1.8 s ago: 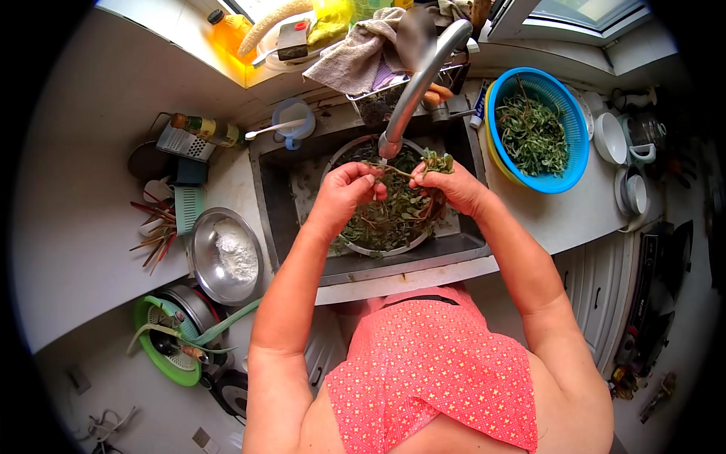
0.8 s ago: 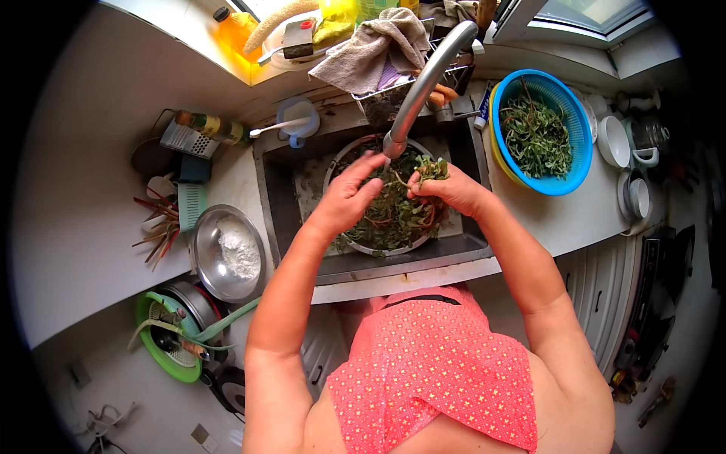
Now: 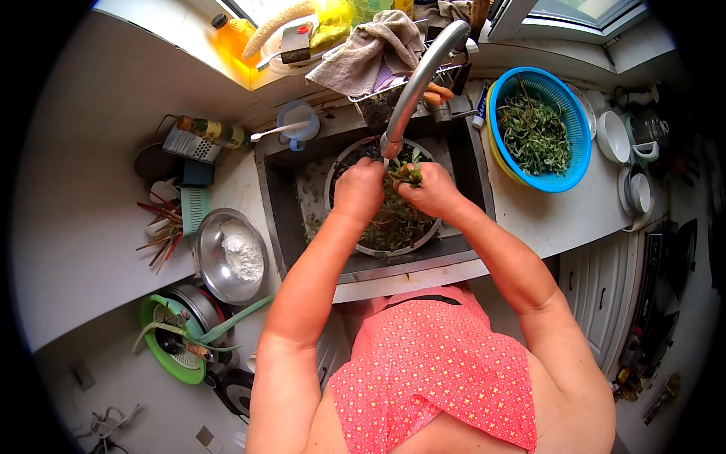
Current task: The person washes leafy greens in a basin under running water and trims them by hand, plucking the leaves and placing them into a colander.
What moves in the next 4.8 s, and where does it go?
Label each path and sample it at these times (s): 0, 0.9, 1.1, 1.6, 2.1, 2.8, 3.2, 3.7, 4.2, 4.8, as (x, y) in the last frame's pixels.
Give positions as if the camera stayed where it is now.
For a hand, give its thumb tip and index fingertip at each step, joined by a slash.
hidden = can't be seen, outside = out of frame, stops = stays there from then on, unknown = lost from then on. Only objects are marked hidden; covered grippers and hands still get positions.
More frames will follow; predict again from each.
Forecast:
bunch of leafy greens: (404, 175) (397, 173) (399, 178) (402, 166) (383, 196) (380, 197) (408, 173) (399, 176) (430, 181) (545, 115)
left hand: (377, 179)/(376, 178) (377, 180)/(375, 179) (378, 182)/(379, 178) (387, 166)/(384, 166) (346, 161)/(385, 172) (344, 176)/(375, 179) (352, 218)/(358, 220) (353, 247)/(358, 245) (351, 237)/(353, 234) (367, 230)/(368, 221)
right hand: (403, 186)/(403, 181) (386, 191)/(389, 180) (392, 194)/(396, 185) (383, 180)/(382, 170) (397, 148)/(391, 152) (399, 145)/(389, 151) (403, 157)/(403, 155) (392, 182)/(392, 173) (412, 191)/(416, 186) (545, 145)/(556, 119)

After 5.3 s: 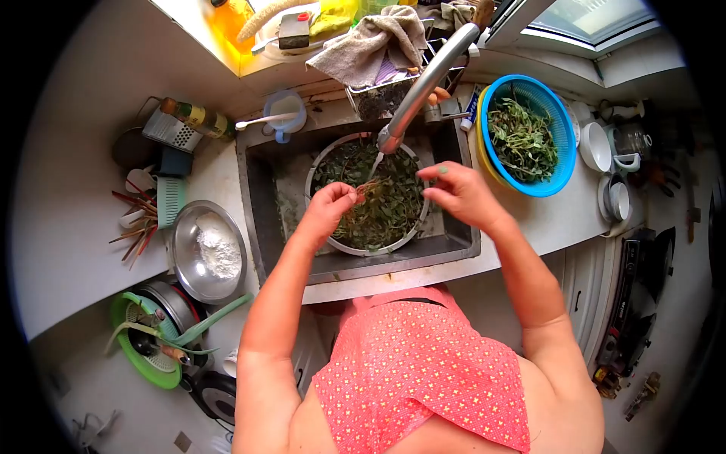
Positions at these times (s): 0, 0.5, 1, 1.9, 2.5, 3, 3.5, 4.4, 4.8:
bunch of leafy greens with reddish stems: (369, 193) (384, 180) (392, 188) (392, 189) (389, 199) (377, 194) (373, 201) (312, 243) (313, 242)
left hand: (354, 190)/(357, 194) (375, 144)/(380, 147) (396, 174)/(398, 172) (391, 173)/(395, 174) (395, 191)/(396, 201) (346, 155)/(359, 159) (357, 162)/(368, 171) (291, 218)/(303, 222) (293, 219)/(304, 223)
right hand: (419, 194)/(413, 176) (396, 160)/(388, 163) (399, 164)/(394, 171) (405, 188)/(405, 185) (405, 191)/(405, 185) (427, 188)/(425, 179) (397, 201)/(387, 163) (351, 219)/(351, 211) (351, 192)/(349, 183)

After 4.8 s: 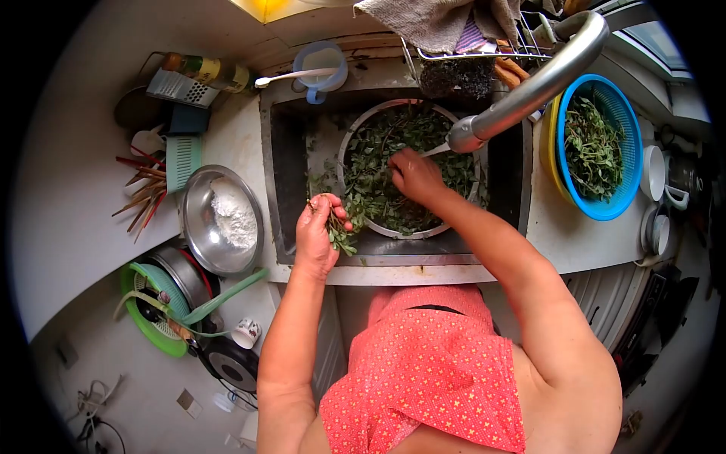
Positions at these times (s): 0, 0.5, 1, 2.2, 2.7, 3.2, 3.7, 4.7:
bunch of leafy greens with reddish stems: (343, 227) (345, 228) (346, 227) (375, 179) (398, 175) (419, 163) (416, 161) (402, 175)
left hand: (321, 197)/(334, 202) (324, 200)/(335, 205) (331, 196)/(343, 200) (385, 162)/(383, 160) (399, 157)/(394, 157) (430, 151)/(424, 151) (423, 144)/(421, 144) (403, 179)/(404, 168)
right hand: (392, 166)/(391, 156) (429, 140)/(424, 138) (463, 181)/(461, 167) (444, 189)/(421, 181) (433, 188)/(423, 186) (437, 168)/(428, 146) (450, 181)/(450, 162) (431, 165)/(423, 164)

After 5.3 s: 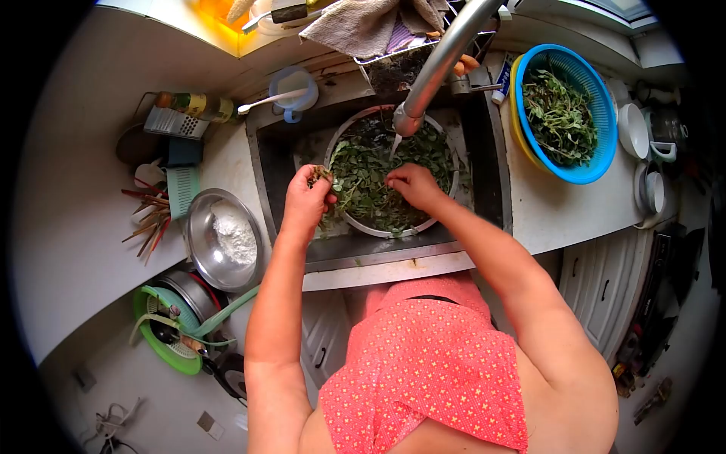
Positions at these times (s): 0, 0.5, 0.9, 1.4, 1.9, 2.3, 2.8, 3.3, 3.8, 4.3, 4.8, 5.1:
bunch of leafy greens with reddish stems: (327, 182) (352, 175) (363, 167) (329, 179) (327, 189) (352, 183) (353, 196) (325, 211) (318, 205) (301, 212) stops
left hand: (330, 178)/(327, 177) (369, 166)/(366, 167) (370, 166)/(370, 161) (331, 172)/(332, 168) (329, 181)/(329, 178) (365, 180)/(364, 175) (358, 192)/(352, 187) (332, 204)/(326, 199) (323, 196)/(317, 191) (296, 202)/(290, 198) (288, 201)/(283, 198) (296, 202)/(291, 199)
right hand: (389, 182)/(385, 178) (387, 159)/(383, 156) (391, 167)/(388, 157) (400, 170)/(398, 164) (397, 186)/(401, 178) (398, 176)/(396, 172) (396, 174)/(394, 160) (403, 145)/(402, 139) (432, 218)/(418, 194) (404, 194)/(393, 177) (414, 158)/(420, 162) (410, 163)/(417, 152)

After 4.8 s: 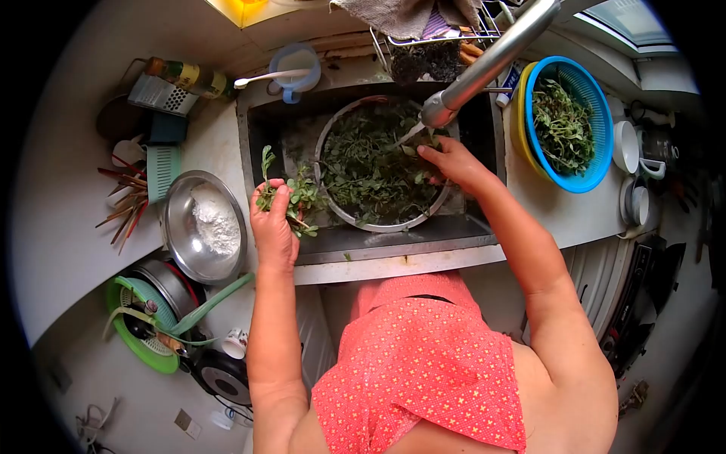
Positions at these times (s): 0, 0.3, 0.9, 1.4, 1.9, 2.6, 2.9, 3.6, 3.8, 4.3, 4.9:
bunch of leafy greens with reddish stems: (290, 199) (295, 199) (307, 198) (323, 195) (351, 187) (397, 186) (394, 191) (404, 185) (404, 187) (394, 188) (392, 186)
left hand: (282, 187)/(277, 183) (290, 189)/(285, 186) (309, 191)/(304, 183) (300, 189)/(305, 180) (359, 187)/(353, 180) (401, 191)/(398, 184) (386, 188)/(381, 185) (419, 197)/(413, 196) (413, 198)/(404, 198) (385, 186)/(377, 182) (384, 182)/(378, 175)
right hand: (418, 151)/(422, 156) (411, 156)/(418, 145) (413, 166)/(417, 159) (420, 163)/(418, 165) (431, 173)/(419, 168) (436, 186)/(420, 174) (427, 194)/(419, 184) (421, 194)/(416, 177) (420, 195)/(416, 184) (440, 187)/(435, 179) (440, 196)/(436, 187)

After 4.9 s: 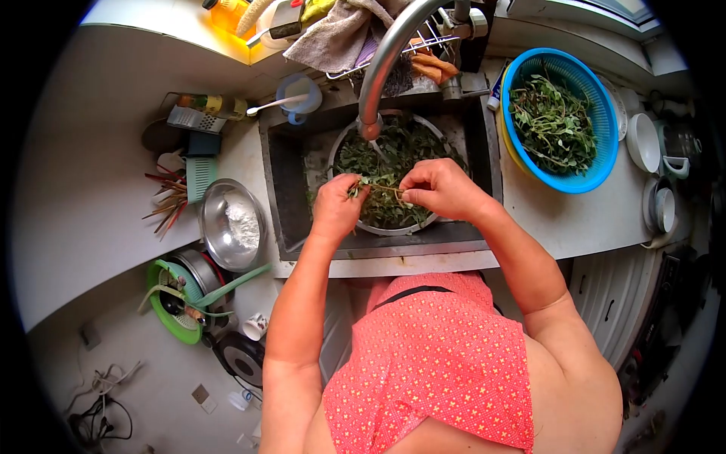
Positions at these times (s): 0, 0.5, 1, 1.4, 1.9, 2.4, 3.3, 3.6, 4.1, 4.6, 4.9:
bunch of leafy greens with reddish stems: (369, 191) (355, 185) (308, 202) (293, 222) (291, 216) stops
left hand: (365, 188)/(362, 182) (363, 196)/(360, 183) (313, 206)/(313, 207) (302, 224)/(301, 224) unknown
right hand: (407, 198)/(406, 191) (381, 184)/(380, 176) (384, 218)/(366, 206) (398, 199)/(398, 198) (409, 184)/(413, 163) (405, 168)/(406, 161) (399, 209)/(398, 202) (466, 228)/(467, 220) (412, 187)/(413, 180) (432, 195)/(438, 190) (415, 186)/(413, 173)

